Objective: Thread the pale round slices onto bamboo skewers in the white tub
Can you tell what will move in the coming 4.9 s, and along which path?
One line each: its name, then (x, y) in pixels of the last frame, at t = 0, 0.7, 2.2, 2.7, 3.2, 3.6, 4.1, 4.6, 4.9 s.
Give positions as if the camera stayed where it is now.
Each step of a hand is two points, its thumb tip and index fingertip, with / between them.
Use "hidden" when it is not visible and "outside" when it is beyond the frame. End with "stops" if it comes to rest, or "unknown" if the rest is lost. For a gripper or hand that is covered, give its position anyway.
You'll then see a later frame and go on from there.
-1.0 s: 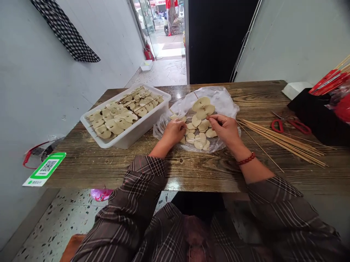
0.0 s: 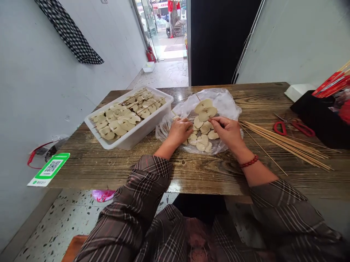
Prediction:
bamboo skewer loaded with pale slices: (207, 113) (199, 119) (193, 130) (194, 129) (193, 129) (193, 129) (193, 129) (194, 128) (195, 126)
pale round slice: (182, 120) (180, 118) (173, 114) (174, 115) (176, 115) (175, 114) (178, 115) (181, 115) (183, 115)
left hand: (192, 130)/(193, 129) (176, 115)/(177, 116) (171, 115)/(167, 113) (174, 116)/(171, 114) (175, 116)/(171, 116) (173, 115)/(170, 116) (176, 116)/(172, 116) (180, 118)/(177, 117) (181, 115)/(179, 115)
right hand: (211, 122)/(207, 122) (206, 127)/(201, 128) (202, 137)/(198, 139) (202, 136)/(198, 138) (201, 136)/(198, 137) (201, 137)/(197, 138) (201, 136)/(197, 137) (202, 135)/(198, 137) (203, 133)/(199, 134)

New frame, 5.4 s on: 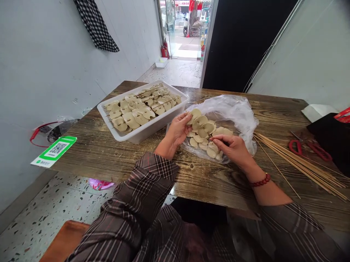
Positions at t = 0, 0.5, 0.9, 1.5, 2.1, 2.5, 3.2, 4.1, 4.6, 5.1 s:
bamboo skewer loaded with pale slices: (207, 131) (206, 129) (208, 127) (208, 128) (215, 126) (227, 118) (225, 118) (229, 117) (210, 130) (209, 133)
pale round slice: (196, 116) (197, 115) (200, 113) (200, 114) (208, 114) (223, 105) (221, 106) (225, 104) (203, 119) (201, 122)
pale round slice: hidden hidden hidden hidden hidden hidden hidden (198, 125) (188, 112) (188, 110)
left hand: (196, 114)/(194, 115) (200, 117)/(197, 116) (202, 117)/(201, 115) (205, 118)/(204, 118) (202, 116)/(203, 116) (193, 123)/(196, 122) (201, 136)/(205, 135) (201, 128)/(202, 128) (191, 114)/(188, 111) (187, 113)/(186, 111)
right hand: (214, 141)/(209, 141) (215, 139)/(210, 141) (216, 138)/(210, 140) (215, 138)/(211, 140) (220, 134)/(217, 137) (230, 127)/(226, 129) (229, 128)/(224, 130) (232, 126)/(227, 129) (219, 138)/(215, 141) (217, 141)/(214, 144)

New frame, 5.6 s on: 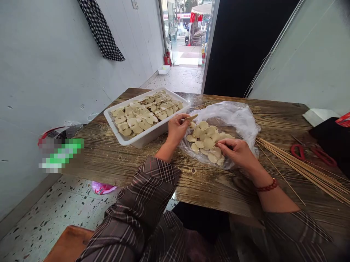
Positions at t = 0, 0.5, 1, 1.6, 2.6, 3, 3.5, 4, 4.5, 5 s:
bamboo skewer loaded with pale slices: (211, 138) (210, 138) (209, 137) (208, 138) (209, 135) (208, 135) (207, 135) (206, 135) (207, 134) (203, 136)
left hand: (191, 120)/(191, 119) (191, 121)/(190, 118) (190, 119)/(187, 119) (190, 122)/(188, 121) (194, 122)/(191, 123) (196, 119)/(196, 119) (193, 118)/(192, 118) (195, 120)/(192, 122) (198, 124)/(199, 123) (191, 119)/(194, 123)

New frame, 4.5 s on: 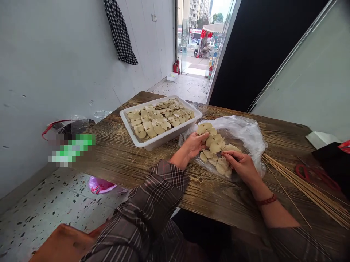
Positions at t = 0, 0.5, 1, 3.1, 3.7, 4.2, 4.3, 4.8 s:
bamboo skewer: (288, 194) (288, 194) (288, 194) (288, 194) (288, 194) (288, 194) (288, 194) (281, 184)
left hand: (210, 133)/(210, 133) (204, 128)/(205, 131) (202, 127)/(203, 130) (207, 130)/(207, 134) (212, 132)/(212, 133) (213, 132)/(214, 133) stops

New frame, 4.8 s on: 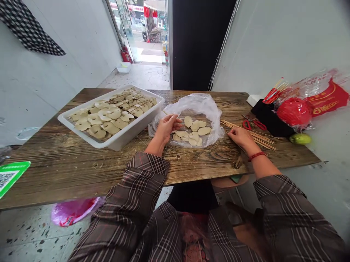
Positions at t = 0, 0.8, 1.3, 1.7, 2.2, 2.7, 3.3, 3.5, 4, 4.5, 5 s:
bamboo skewer: (236, 140) (234, 123) (214, 111) (214, 115) (195, 131) (194, 132) (194, 132) (193, 131) (192, 131) (193, 130) (195, 132)
pale oval slice: hidden hidden hidden (189, 124) (179, 119) (178, 118) (182, 117) stops
left hand: (179, 115)/(178, 117) (202, 132)/(200, 132) (200, 133)/(202, 133) (188, 121)/(185, 123) (180, 119)/(176, 119) (178, 117)/(175, 117) (182, 120)/(180, 119) (181, 119)/(179, 119) (179, 117)/(176, 118) (182, 119)/(179, 120) (182, 120)/(179, 121)
right hand: (229, 134)/(230, 137) (236, 126)/(231, 123) (213, 109)/(209, 108) (211, 113)/(206, 114) (197, 133)/(190, 132) (196, 134)/(190, 134) (196, 133)/(190, 132) (196, 133)/(190, 132) (196, 134)/(190, 132) (196, 133)/(190, 132) (196, 132)/(192, 134)

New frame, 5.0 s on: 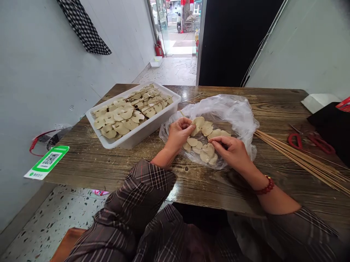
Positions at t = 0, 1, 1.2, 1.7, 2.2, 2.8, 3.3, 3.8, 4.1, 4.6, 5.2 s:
bamboo skewer: (212, 143) (231, 126) (231, 126) (230, 126) (212, 141) (210, 143) (210, 141) (210, 141) (210, 141) (210, 141) (212, 139)
pale oval slice: (198, 124) (226, 114) (226, 114) (224, 114) (204, 133) (203, 134) (204, 132) (203, 133) (202, 132) (204, 132) (206, 131)
pale round slice: hidden hidden hidden (202, 126) (192, 122) (192, 120) (197, 121) (192, 123) (195, 121) (198, 121) (201, 124)
left hand: (197, 125)/(193, 126) (206, 130)/(202, 131) (203, 129)/(202, 130) (200, 122)/(196, 123) (191, 120)/(186, 119) (193, 121)/(187, 120) (196, 122)/(190, 123) (192, 119)/(187, 121) (195, 121)/(189, 122) (197, 124)/(192, 124) (200, 125)/(197, 126)
right hand: (213, 142)/(208, 143) (232, 127)/(225, 126) (231, 126)/(223, 127) (229, 128)/(222, 128) (214, 142)/(208, 142) (212, 144)/(207, 144) (213, 142)/(208, 142) (212, 144)/(206, 143) (211, 144)/(206, 143) (212, 142)/(207, 142) (213, 140)/(208, 141)

